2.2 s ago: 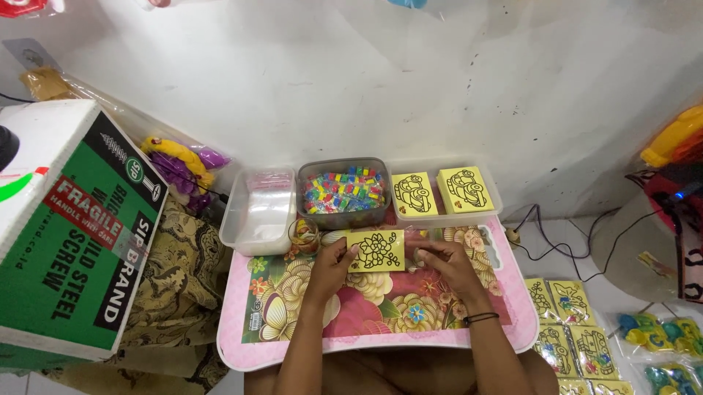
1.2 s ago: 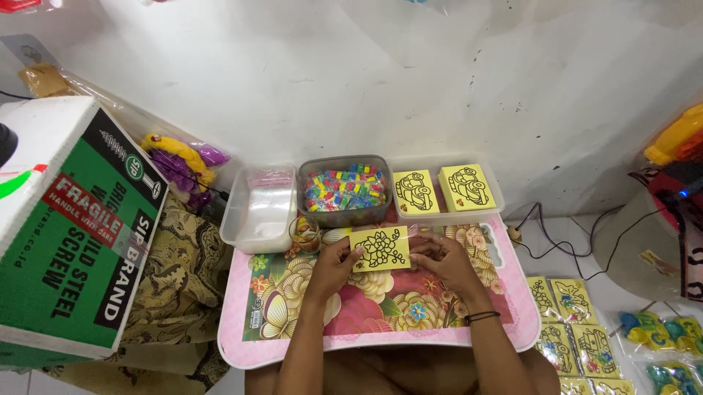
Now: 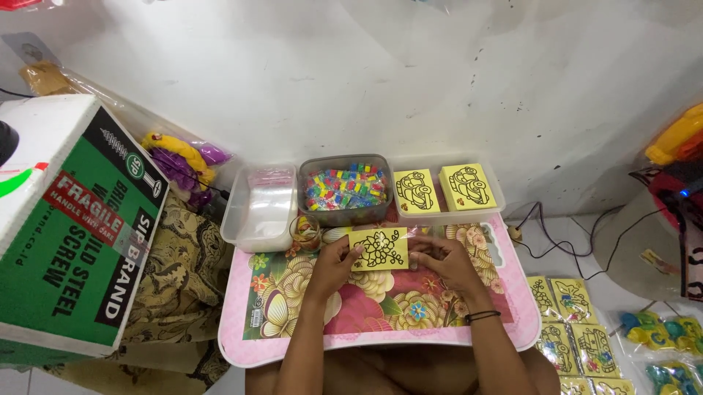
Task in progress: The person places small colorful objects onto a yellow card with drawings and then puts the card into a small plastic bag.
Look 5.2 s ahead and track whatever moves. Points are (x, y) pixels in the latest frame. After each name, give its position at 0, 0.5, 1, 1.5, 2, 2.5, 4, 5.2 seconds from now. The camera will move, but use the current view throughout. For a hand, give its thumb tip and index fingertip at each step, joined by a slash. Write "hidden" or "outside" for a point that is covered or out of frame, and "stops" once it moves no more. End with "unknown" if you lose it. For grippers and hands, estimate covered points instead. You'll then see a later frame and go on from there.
right hand: (412, 258)/(412, 238) (412, 256)/(410, 240) (413, 256)/(409, 242) (412, 257)/(410, 238) (415, 255)/(410, 239) (412, 256)/(411, 236) (421, 239)/(412, 242) (420, 243)/(410, 237)

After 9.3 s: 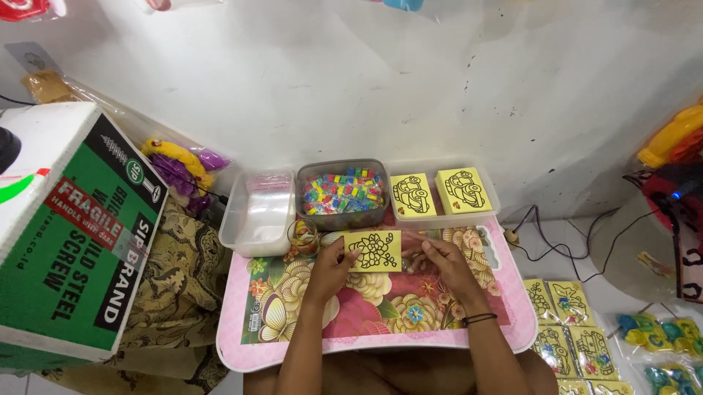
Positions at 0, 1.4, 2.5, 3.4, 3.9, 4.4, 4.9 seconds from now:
right hand: (424, 242)/(409, 232) (424, 242)/(418, 244) (423, 244)/(426, 251) (419, 248)/(430, 234) (418, 249)/(430, 233) (418, 246)/(431, 227) (417, 249)/(432, 226)

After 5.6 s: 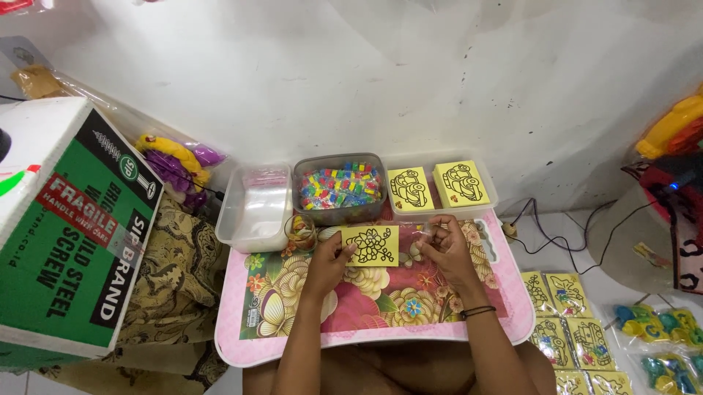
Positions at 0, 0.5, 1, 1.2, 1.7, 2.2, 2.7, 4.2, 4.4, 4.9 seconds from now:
right hand: (416, 244)/(432, 220) (417, 244)/(432, 220) (415, 244)/(432, 222) (415, 244)/(429, 221) (415, 246)/(430, 211) (414, 252)/(426, 209) (418, 252)/(424, 211) (446, 216)/(446, 203) (401, 196)/(397, 181) (375, 184)/(381, 177)

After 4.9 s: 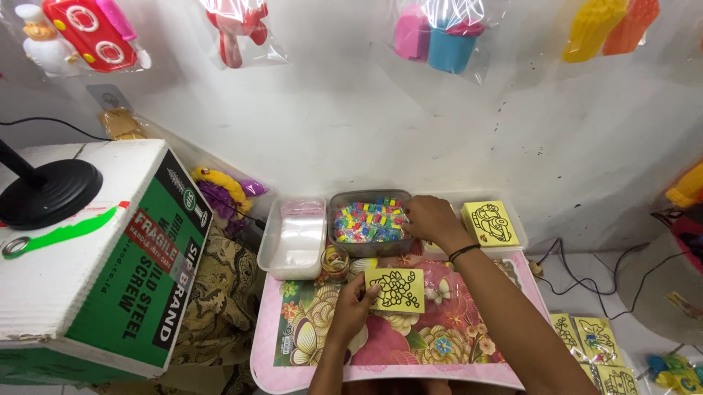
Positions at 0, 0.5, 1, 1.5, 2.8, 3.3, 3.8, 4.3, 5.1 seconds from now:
yellow card with flower drawing: (394, 290) (395, 292) (394, 292) (393, 288) (406, 309) (403, 309) (406, 302) (409, 304) (412, 306)
small clear plastic bag: (434, 290) (434, 291) (435, 293) (431, 285) (439, 304) (436, 305) (440, 304) (442, 307) (445, 308)
strip of small colorful packets: hidden (400, 213) (432, 233) (459, 289) (411, 294) (407, 293) (407, 287) (408, 289) (402, 289)
left hand: (378, 288)/(383, 279) (380, 288)/(383, 280) (378, 290)/(383, 283) (374, 285)/(378, 275) (395, 301)/(397, 297) (392, 296)/(394, 293) (390, 293)/(394, 288) (393, 292)/(398, 300) (397, 294)/(399, 302)
right hand: (409, 226)/(414, 220) (407, 228)/(404, 217) (440, 239)/(454, 244) (466, 296)/(482, 300) (409, 305)/(424, 296) (417, 300)/(415, 295) (417, 296)/(420, 291) stops

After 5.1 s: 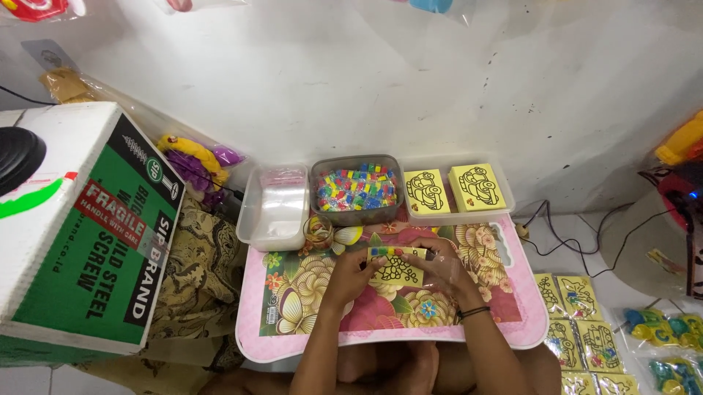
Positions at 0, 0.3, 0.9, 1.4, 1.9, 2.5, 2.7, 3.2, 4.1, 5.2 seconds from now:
yellow card with flower drawing: (397, 268) (398, 269) (400, 270) (389, 258) (388, 260) (383, 253) (383, 254) (384, 253) (381, 253) (379, 251)
small clear plastic bag: (429, 268) (432, 268) (434, 270) (428, 256) (422, 255) (419, 246) (419, 250) (418, 248) stops
strip of small colorful packets: (387, 251) (388, 253) (391, 254) (377, 245) (376, 246) (371, 241) (372, 241) (371, 241) (370, 240) (366, 239)
left hand: (382, 256)/(384, 264) (383, 257)/(382, 272) (385, 257)/(370, 280) (369, 249)/(378, 249) (367, 251)/(376, 252) (364, 247)/(373, 247) (364, 247)/(372, 247) (363, 247)/(374, 248) (361, 247)/(370, 245) (358, 244)/(369, 245)
right hand: (403, 259)/(406, 257) (400, 260)/(401, 257) (401, 261)/(404, 258) (408, 250)/(416, 253) (424, 231)/(423, 239) (441, 233)/(417, 238) (435, 230)/(413, 241) (431, 236)/(422, 241) (424, 229)/(422, 253) (418, 241)/(416, 261)

